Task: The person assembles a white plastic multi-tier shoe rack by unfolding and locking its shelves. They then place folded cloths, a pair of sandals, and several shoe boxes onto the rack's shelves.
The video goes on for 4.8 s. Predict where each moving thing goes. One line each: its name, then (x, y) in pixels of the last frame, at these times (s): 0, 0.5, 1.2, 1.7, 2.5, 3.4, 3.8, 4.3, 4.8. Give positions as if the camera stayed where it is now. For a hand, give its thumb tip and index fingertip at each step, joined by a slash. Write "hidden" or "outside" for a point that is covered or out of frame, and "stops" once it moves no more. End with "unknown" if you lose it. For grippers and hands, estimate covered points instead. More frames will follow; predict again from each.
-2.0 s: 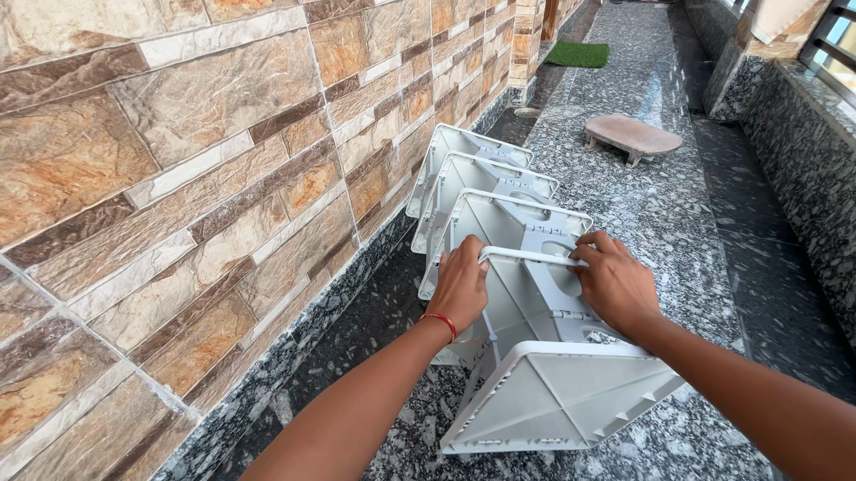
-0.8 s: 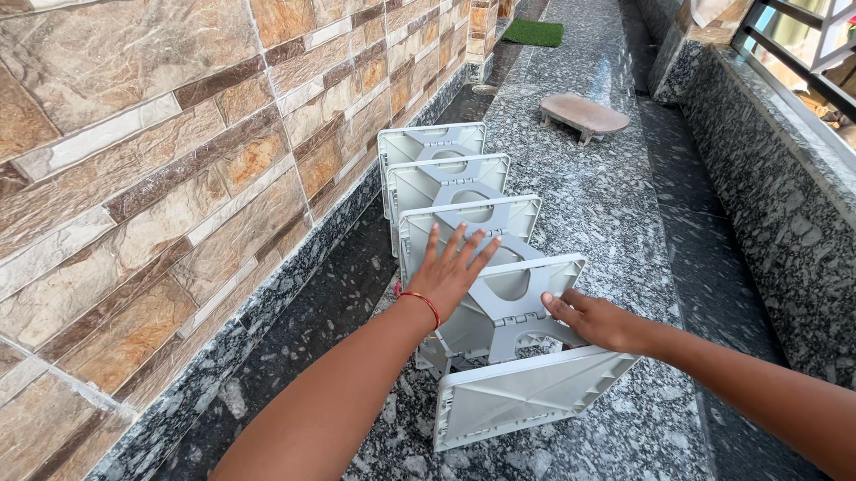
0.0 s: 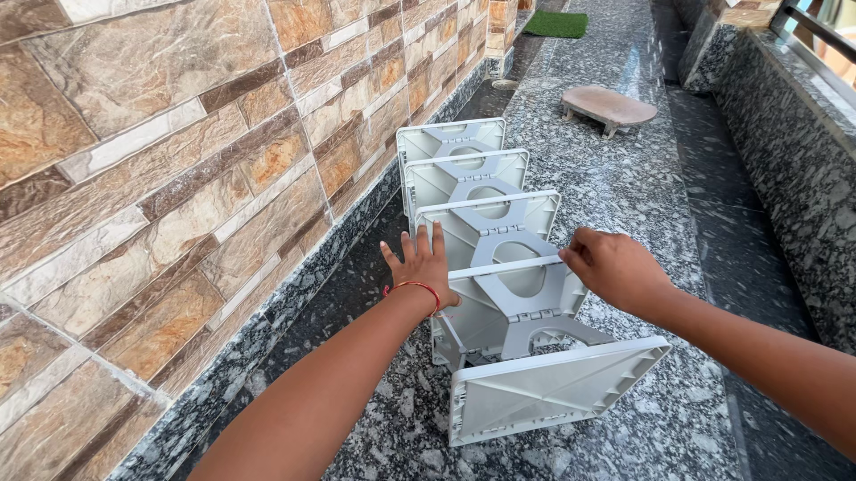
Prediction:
white plastic multi-tier shoe rack: (502, 257) (507, 254) (506, 251) (507, 242) (470, 242) (481, 255) (499, 238) (499, 240) (492, 260)
left hand: (456, 307)/(434, 225) (459, 300)/(454, 221) (464, 275)/(493, 227) (463, 320)/(466, 250) (440, 327)/(426, 299) (532, 289)/(522, 280) (510, 256)/(491, 254) (476, 283)/(458, 277) (483, 274)/(479, 231)
right hand: (566, 256)/(579, 262) (540, 268)/(552, 258) (601, 252)/(600, 252) (563, 219)/(561, 212) (444, 313)/(447, 282) (591, 291)/(591, 267) (578, 243)/(575, 237) (521, 243)/(524, 237) (498, 261)/(494, 236)

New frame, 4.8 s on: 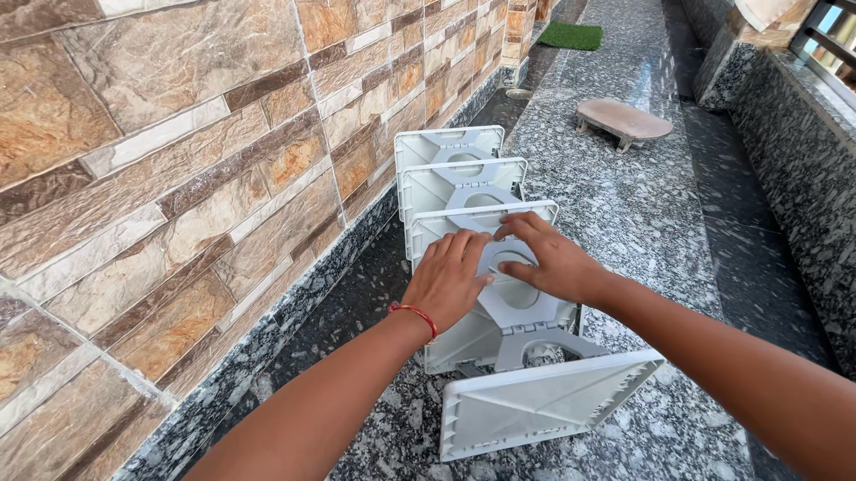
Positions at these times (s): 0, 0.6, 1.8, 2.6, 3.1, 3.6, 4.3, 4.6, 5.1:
white plastic multi-tier shoe rack: (498, 267) (488, 253) (474, 261) (484, 251) (485, 252) (474, 258) (487, 244) (475, 253) (456, 266)
left hand: (488, 281)/(486, 237) (498, 264)/(482, 247) (462, 284)/(476, 323) (455, 272)/(477, 316) (475, 265)/(451, 259) (535, 290)/(515, 259) (492, 284)/(482, 263) (439, 301)/(425, 289) (399, 320)/(391, 303)
right hand: (504, 269)/(501, 243) (543, 290)/(551, 296) (541, 283)/(529, 318) (554, 278)/(536, 311) (580, 271)/(597, 257) (554, 286)/(562, 277) (524, 257)/(524, 244) (461, 283)/(465, 271) (414, 310)/(416, 293)

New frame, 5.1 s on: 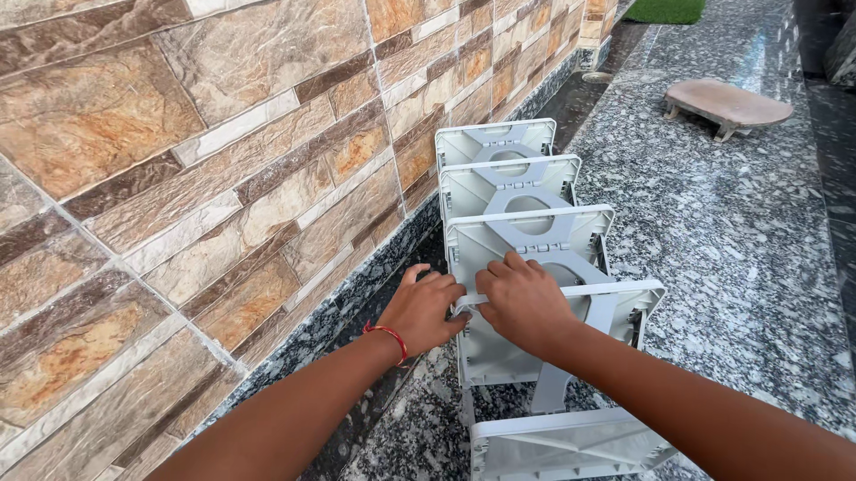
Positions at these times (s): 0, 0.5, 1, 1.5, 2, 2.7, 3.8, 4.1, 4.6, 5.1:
white plastic multi-tier shoe rack: (532, 267) (547, 271) (548, 271) (543, 274) (546, 270) (550, 282) (538, 273) (550, 261) (599, 262) (613, 271)
left hand: (468, 320)/(460, 301) (562, 318)/(531, 349) (558, 303)/(565, 354) (532, 297)/(535, 342) (524, 288)/(547, 340) (569, 275)/(545, 274) (621, 270)/(630, 251) (629, 238)/(632, 226) (607, 226)/(599, 214) (547, 291)/(547, 274)
right hand: (484, 311)/(488, 294) (646, 278)/(665, 298) (647, 296)/(629, 336) (629, 292)/(623, 333) (632, 287)/(623, 332) (662, 304)/(667, 269) (703, 271)/(692, 257) (668, 304)/(669, 280) (706, 256)/(699, 240) (651, 280)/(653, 266)

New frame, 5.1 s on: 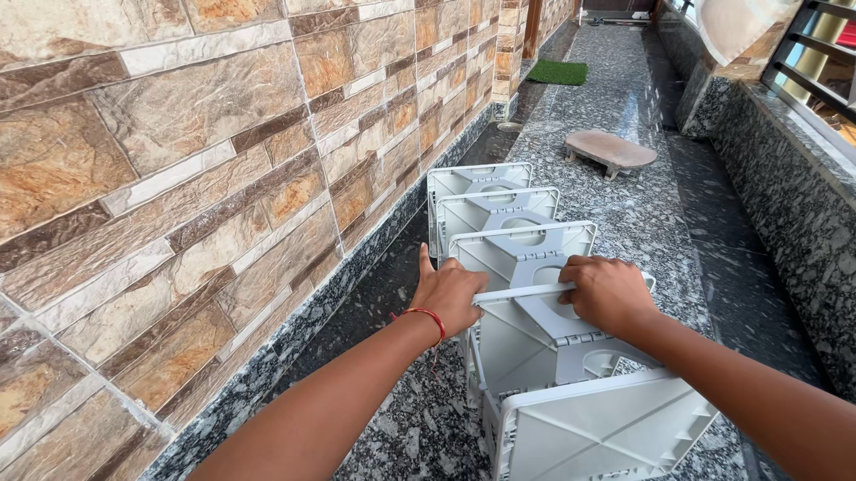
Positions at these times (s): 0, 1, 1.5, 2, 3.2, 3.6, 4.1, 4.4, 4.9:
white plastic multi-tier shoe rack: (532, 294) (518, 302) (517, 299) (518, 304) (507, 280) (503, 287) (489, 297) (470, 306) (479, 304)
left hand: (478, 316)/(477, 300) (500, 300)/(499, 339) (491, 287)/(506, 323) (499, 287)/(512, 330) (562, 301)/(570, 271) (511, 345)/(502, 323) (483, 351)/(477, 351) (422, 234)/(414, 233) (412, 250)/(408, 235)
right hand: (563, 300)/(564, 287) (586, 323)/(586, 349) (582, 315)/(564, 350) (579, 323)/(577, 361) (590, 284)/(603, 269) (535, 320)/(529, 305) (506, 369)/(508, 350) (487, 275)/(486, 240) (481, 297)/(481, 289)

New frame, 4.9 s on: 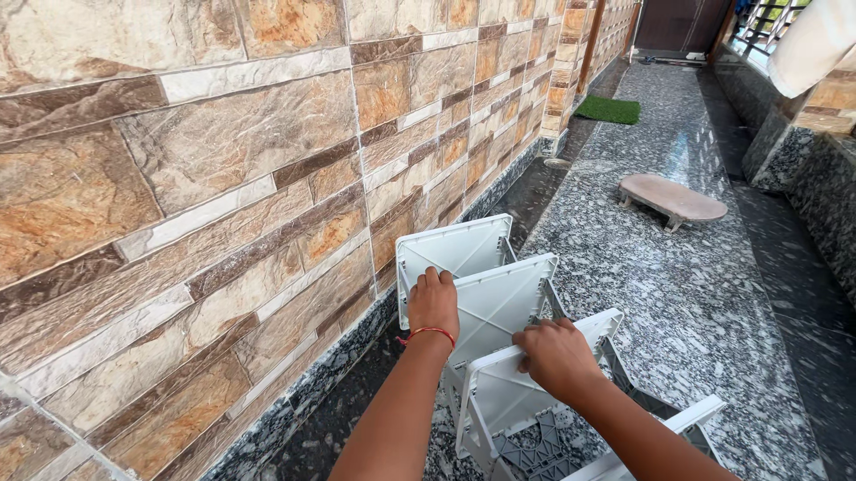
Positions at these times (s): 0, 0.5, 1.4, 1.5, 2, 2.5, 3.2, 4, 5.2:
white plastic multi-tier shoe rack: (522, 374) (543, 361) (539, 273) (535, 273) (528, 267) (529, 271) (547, 254) (519, 280) hidden
left hand: (446, 299)/(442, 281) (465, 257)/(468, 249) (488, 165)/(505, 139) (471, 172)/(490, 147) (458, 197)/(476, 183) (465, 309)/(440, 234) (460, 30)/(383, 38) (394, 162)/(357, 208) unknown
right hand: (525, 367)/(525, 357) (554, 356)/(561, 347) (547, 307)/(528, 284) (540, 308)/(519, 286) (512, 312)/(501, 298) (486, 384)/(494, 328) outside (617, 182)/(668, 199) unknown

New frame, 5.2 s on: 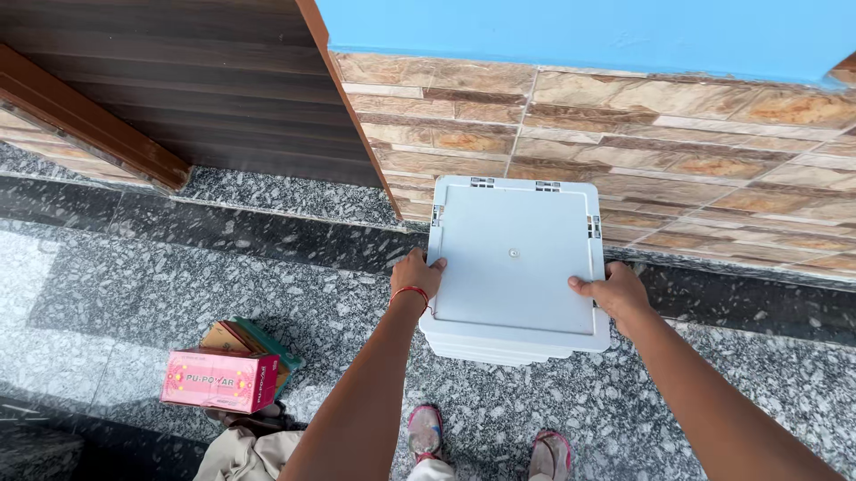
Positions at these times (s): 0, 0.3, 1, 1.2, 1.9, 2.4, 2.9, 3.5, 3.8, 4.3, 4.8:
white plastic multi-tier shoe rack: (514, 267) (484, 245) (480, 213) (477, 216) (467, 215) (435, 212) (397, 209) stops
left hand: (444, 262)/(427, 258) (416, 245)/(403, 246) (416, 214)/(400, 213) (444, 224)/(419, 191) (446, 234)/(429, 192) (420, 201)/(399, 185) (378, 158)/(358, 155) (380, 156)/(364, 149) (433, 149)/(411, 130) (473, 114)/(444, 101) (479, 150)/(443, 114)
right hand: (567, 284)/(589, 284) (528, 262)/(552, 261) (518, 230)/(535, 228) (495, 236)/(521, 186) (485, 235)/(496, 186) (452, 227)/(465, 182) (422, 171)/(442, 148) (464, 129)/(462, 109) (466, 127)/(461, 109) (477, 132)/(474, 108) (517, 157)/(544, 109)

